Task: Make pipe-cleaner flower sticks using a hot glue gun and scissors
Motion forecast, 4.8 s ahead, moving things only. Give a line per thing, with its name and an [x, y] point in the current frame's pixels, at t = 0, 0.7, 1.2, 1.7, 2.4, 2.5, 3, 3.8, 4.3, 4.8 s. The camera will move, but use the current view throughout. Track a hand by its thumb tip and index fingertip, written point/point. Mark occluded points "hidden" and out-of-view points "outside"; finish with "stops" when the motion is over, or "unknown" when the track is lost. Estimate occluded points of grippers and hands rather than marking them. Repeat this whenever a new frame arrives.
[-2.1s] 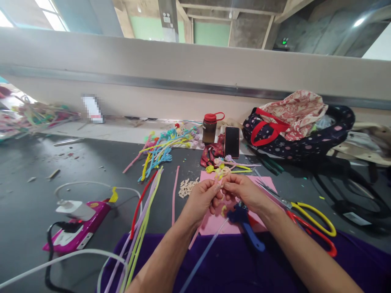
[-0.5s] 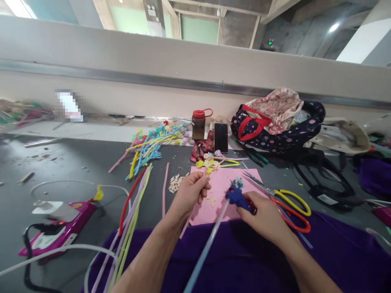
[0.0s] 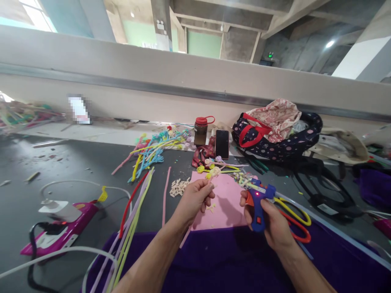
blue hot glue gun: [258, 198] [255, 209] [254, 210] [259, 211] [257, 208] stops
pink pipe-cleaner flower stick: [195, 214] [203, 200] [207, 191] [197, 222] [200, 228] stops
left hand: [216, 185]/[212, 192] [214, 189]/[213, 195] [214, 189]/[213, 197] [215, 188]/[211, 194] [221, 194]/[217, 200] stops
right hand: [260, 200]/[245, 191] [256, 215]/[238, 214] [253, 216]/[236, 215] [262, 216]/[241, 214] [257, 215]/[240, 211] [256, 215]/[241, 210] [254, 215]/[240, 211] [254, 216]/[242, 216] [255, 215]/[243, 217] [254, 216]/[244, 222]

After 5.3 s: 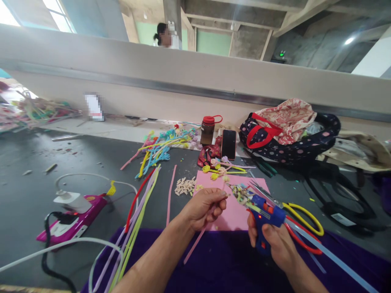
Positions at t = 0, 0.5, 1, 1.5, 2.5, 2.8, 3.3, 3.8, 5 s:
blue hot glue gun: [264, 214] [260, 208] [234, 212] [236, 216] stops
pink pipe-cleaner flower stick: [205, 228] [199, 223] [200, 225] [205, 227] [224, 210] [223, 212] [224, 213] [224, 213] [224, 210]
left hand: [228, 194]/[223, 202] [218, 187]/[215, 193] [220, 188]/[218, 196] [227, 192]/[224, 202] [224, 211]/[228, 221] stops
right hand: [262, 223]/[250, 228] [250, 223]/[251, 217] [244, 217]/[244, 211] [232, 200]/[229, 201] [242, 201]/[239, 204] [240, 205]/[237, 208] [241, 206]/[237, 209] [242, 205]/[238, 208] [246, 200]/[238, 195]

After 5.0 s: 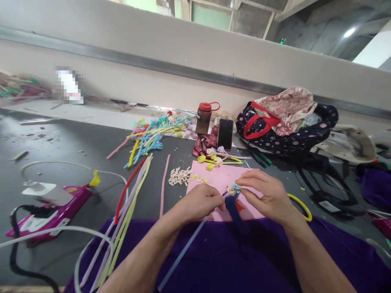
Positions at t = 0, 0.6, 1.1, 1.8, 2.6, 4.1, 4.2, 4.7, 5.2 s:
pink pipe-cleaner flower stick: [220, 200] [225, 201] [224, 202] [226, 200] [226, 200] [213, 202] [215, 205] [209, 214] [194, 206]
left hand: [222, 203]/[225, 213] [227, 202]/[229, 216] [227, 204]/[230, 218] [227, 201]/[227, 217] [226, 201]/[228, 217] [214, 174]/[224, 179] [215, 174]/[224, 177] [212, 173]/[217, 175] [213, 172]/[214, 174]
right hand: [244, 190]/[235, 185] [242, 194]/[237, 191] [239, 193]/[234, 195] [253, 187]/[237, 187] [256, 194]/[236, 189] [213, 193]/[212, 197] [213, 192]/[213, 199] [223, 189]/[221, 199] [246, 191]/[241, 194]

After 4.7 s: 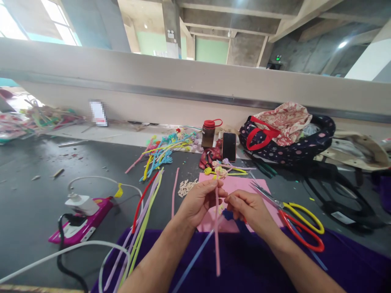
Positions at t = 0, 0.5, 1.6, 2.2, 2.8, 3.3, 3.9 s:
blue hot glue gun: [230, 214] [230, 214] [247, 200] [225, 182] [225, 181] [231, 184] [235, 185]
pink pipe-cleaner flower stick: [217, 221] [203, 214] [208, 208] [223, 225] [221, 228] [218, 226] [218, 226]
left hand: [218, 183]/[222, 185] [218, 183]/[220, 184] [224, 182]/[220, 188] [221, 186]/[221, 181] [218, 180]/[223, 181] [224, 183]/[229, 187] [226, 183]/[229, 190]
right hand: [229, 198]/[227, 207] [250, 201]/[247, 204] [247, 219]/[247, 204] [222, 196]/[224, 185] [252, 188]/[252, 175] [252, 186]/[248, 176] [253, 186]/[252, 185]

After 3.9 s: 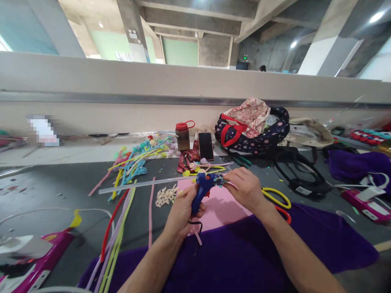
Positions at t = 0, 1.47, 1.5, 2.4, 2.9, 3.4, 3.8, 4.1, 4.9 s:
blue hot glue gun: [203, 186] [197, 181] [197, 182] [205, 186] [207, 187] [210, 188] [211, 189] [208, 186] [204, 184]
left hand: [199, 185]/[204, 191] [193, 183]/[193, 185] [193, 183]/[193, 185] [200, 186]/[201, 186] [200, 187]/[203, 187] [203, 188]/[206, 189] [204, 189]/[207, 189] [201, 187]/[204, 186] [198, 185]/[199, 185]
right hand: [225, 182]/[225, 181] [223, 191]/[222, 195] [224, 190]/[223, 194] [231, 183]/[229, 188] [224, 187]/[222, 188] [225, 185]/[221, 183] [229, 183]/[227, 186] [235, 181]/[232, 182] [238, 181]/[233, 182]

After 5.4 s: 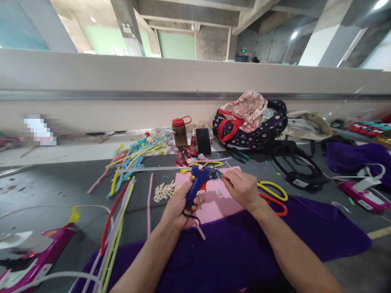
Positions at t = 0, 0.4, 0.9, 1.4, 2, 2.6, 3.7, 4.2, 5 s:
blue hot glue gun: [199, 178] [199, 178] [202, 181] [199, 179] [202, 181] [202, 180] [198, 178] [209, 190] [221, 195]
pink pipe-cleaner flower stick: [197, 225] [197, 225] [198, 227] [197, 225] [197, 226] [197, 226] [193, 224] [178, 194] [207, 208]
left hand: [194, 181]/[195, 181] [193, 181]/[195, 181] [197, 182]/[198, 181] [194, 181]/[196, 179] [197, 182]/[199, 182] [196, 182]/[198, 181] [192, 179]/[195, 180] [198, 193]/[200, 192] [212, 207]/[220, 204]
right hand: [225, 179]/[224, 180] [223, 181]/[222, 183] [221, 183]/[221, 187] [227, 180]/[226, 183] [219, 183]/[218, 184] [229, 178]/[227, 181] [230, 179]/[229, 181] [233, 177]/[226, 175] [228, 176]/[228, 183]

